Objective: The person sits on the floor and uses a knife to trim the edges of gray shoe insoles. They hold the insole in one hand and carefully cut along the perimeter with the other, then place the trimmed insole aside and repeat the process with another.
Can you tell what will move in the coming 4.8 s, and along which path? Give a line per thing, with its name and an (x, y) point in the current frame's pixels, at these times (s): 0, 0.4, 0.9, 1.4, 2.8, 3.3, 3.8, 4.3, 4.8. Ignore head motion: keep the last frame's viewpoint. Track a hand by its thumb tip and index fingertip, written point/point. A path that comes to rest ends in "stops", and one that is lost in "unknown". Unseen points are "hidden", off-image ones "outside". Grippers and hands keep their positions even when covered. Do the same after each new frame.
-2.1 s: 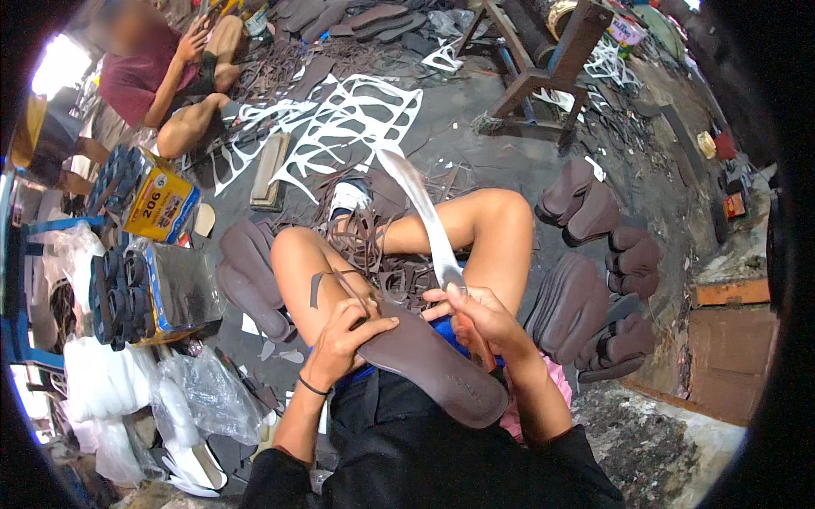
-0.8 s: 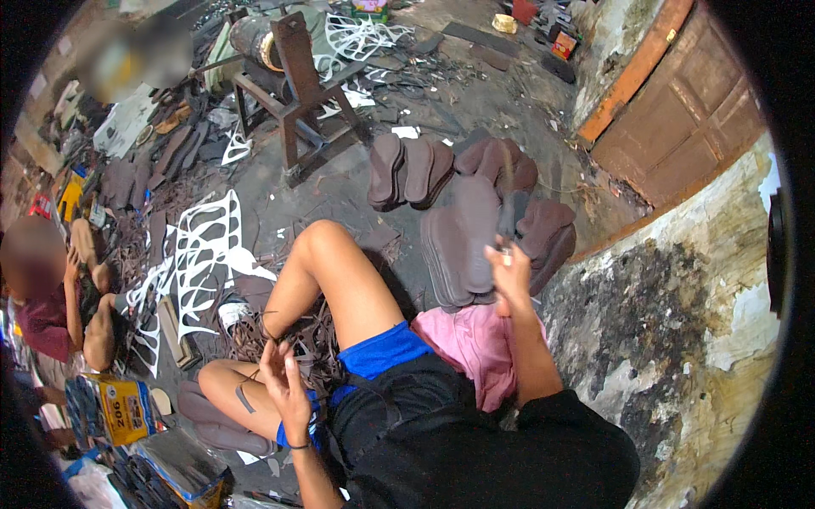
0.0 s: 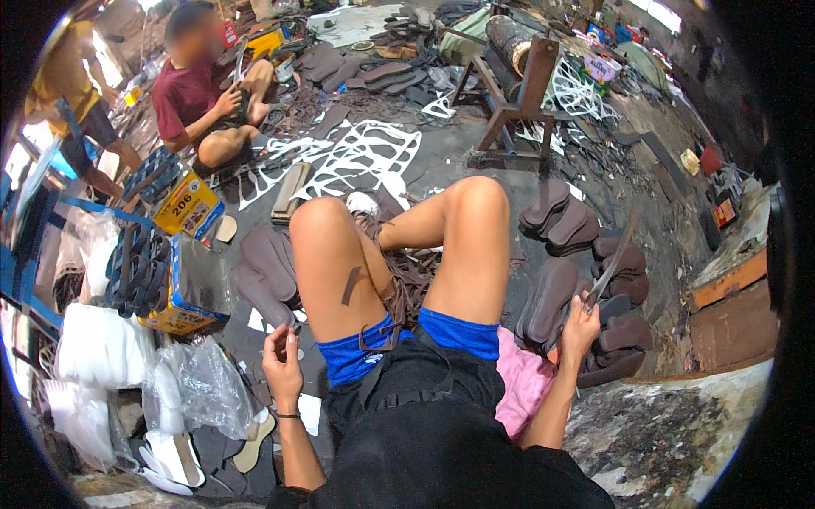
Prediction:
long curved knife with wooden handle: (607, 272) (594, 285) (539, 255) (490, 231) (490, 241) stops
large bundle of brown trimmings: (405, 277) (405, 277) (405, 277) (374, 255) (412, 228) (406, 224) (473, 200) (630, 193) (664, 116)
white lattice offcut sheet: (364, 159) (364, 159) (364, 159) (364, 159) (364, 159) (364, 159) (391, 147) (490, 140) (535, 152)
left hand: (290, 336)/(286, 326) (298, 335)/(294, 327) (309, 304)/(302, 288) (365, 302)/(354, 286) (402, 253)/(384, 228) (395, 225)/(390, 235) (461, 197)/(458, 193) (426, 116)/(431, 102) (379, 172)/(380, 170)
right hand: (577, 298)/(583, 294) (570, 303)/(575, 300) (561, 282)/(575, 272) (439, 239)/(463, 221) (426, 252)/(433, 208) (395, 242)/(398, 235) (472, 215)/(466, 220) (609, 196)/(603, 195) (623, 80)/(647, 84)

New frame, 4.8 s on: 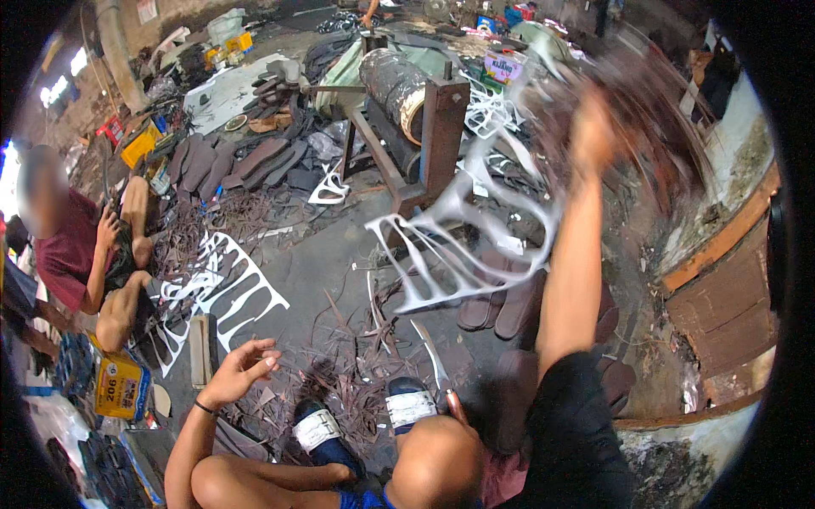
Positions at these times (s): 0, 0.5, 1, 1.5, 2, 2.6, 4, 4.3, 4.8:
smaller bundle of brown trimmings: (344, 363) (344, 363) (344, 363) (270, 401) (282, 395) (310, 419) (263, 358) (249, 357) (276, 342)
left hand: (279, 359)/(281, 342) (282, 380)/(274, 363) (303, 423)/(265, 418) (294, 422)/(262, 411) (287, 419)/(267, 415) (294, 416)/(279, 408) (292, 387)/(263, 387) (293, 370)/(287, 368) (299, 343)/(316, 343)
right hand: (581, 110)/(610, 102) (480, 238)/(486, 224) (387, 425)/(341, 390) (389, 402)/(365, 390) (382, 398)/(362, 384) (367, 331)/(345, 320) (345, 346)/(349, 309) (326, 382)/(333, 328) (322, 379)/(333, 338)

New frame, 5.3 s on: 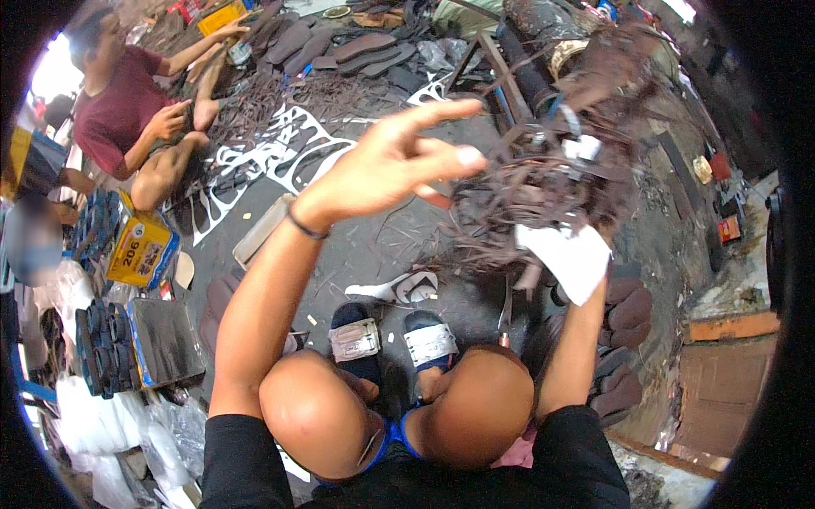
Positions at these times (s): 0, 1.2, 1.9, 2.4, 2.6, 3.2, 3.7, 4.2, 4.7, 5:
small white offcut piece: (395, 289) (395, 289) (374, 228) (396, 257) (516, 280) hidden hidden hidden hidden hidden
stack of gray-brown insoles: (223, 305) (223, 305) (223, 305) (223, 305) (223, 305) (223, 305) (223, 305) (243, 321) stops
left hand: (463, 154)/(465, 117) (339, 270)/(333, 256) (335, 288)/(335, 278) (328, 283)/(327, 275) (327, 280)/(326, 274) (334, 278)/(330, 270) (348, 309)/(343, 296) (243, 353)/(234, 346) (247, 357)/(241, 351) (239, 359)/(240, 354)
right hand: (553, 235)/(559, 220) (449, 250)/(475, 225) (375, 254)/(377, 229) (391, 286)/(395, 273) (475, 309)/(478, 307) (630, 81)/(647, 92) (485, 227)/(484, 215) (257, 329)/(280, 291) (245, 344)/(274, 309) (239, 344)/(275, 315)

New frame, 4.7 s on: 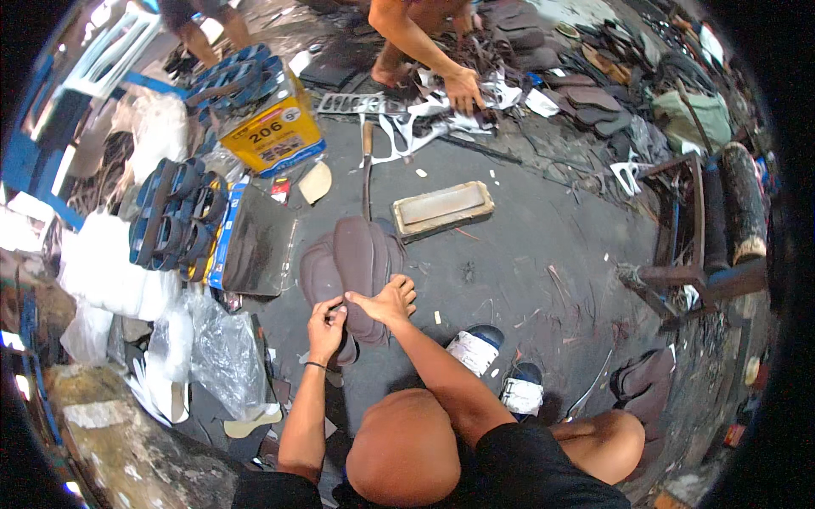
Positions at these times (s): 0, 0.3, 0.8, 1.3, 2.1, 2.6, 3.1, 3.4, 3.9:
stack of gray-brown insoles: (363, 274) (362, 267) (471, 278) (516, 282) (500, 286) (506, 292) (488, 272) (500, 273) (492, 272)
left hand: (345, 308)/(341, 298) (334, 305)/(336, 299) (325, 297)/(327, 295) (525, 278)/(532, 232) (487, 255)/(482, 241) (430, 241)/(421, 214) (470, 259)/(446, 194) (487, 303)/(500, 216) (479, 293)/(448, 264)
right hand: (352, 295)/(400, 278) (345, 292)/(395, 282) (480, 316)/(500, 264) (486, 308)/(527, 269) (495, 320)/(523, 279) (500, 321)/(526, 278) (493, 314)/(522, 269) (490, 315)/(526, 271) (497, 307)/(517, 272)

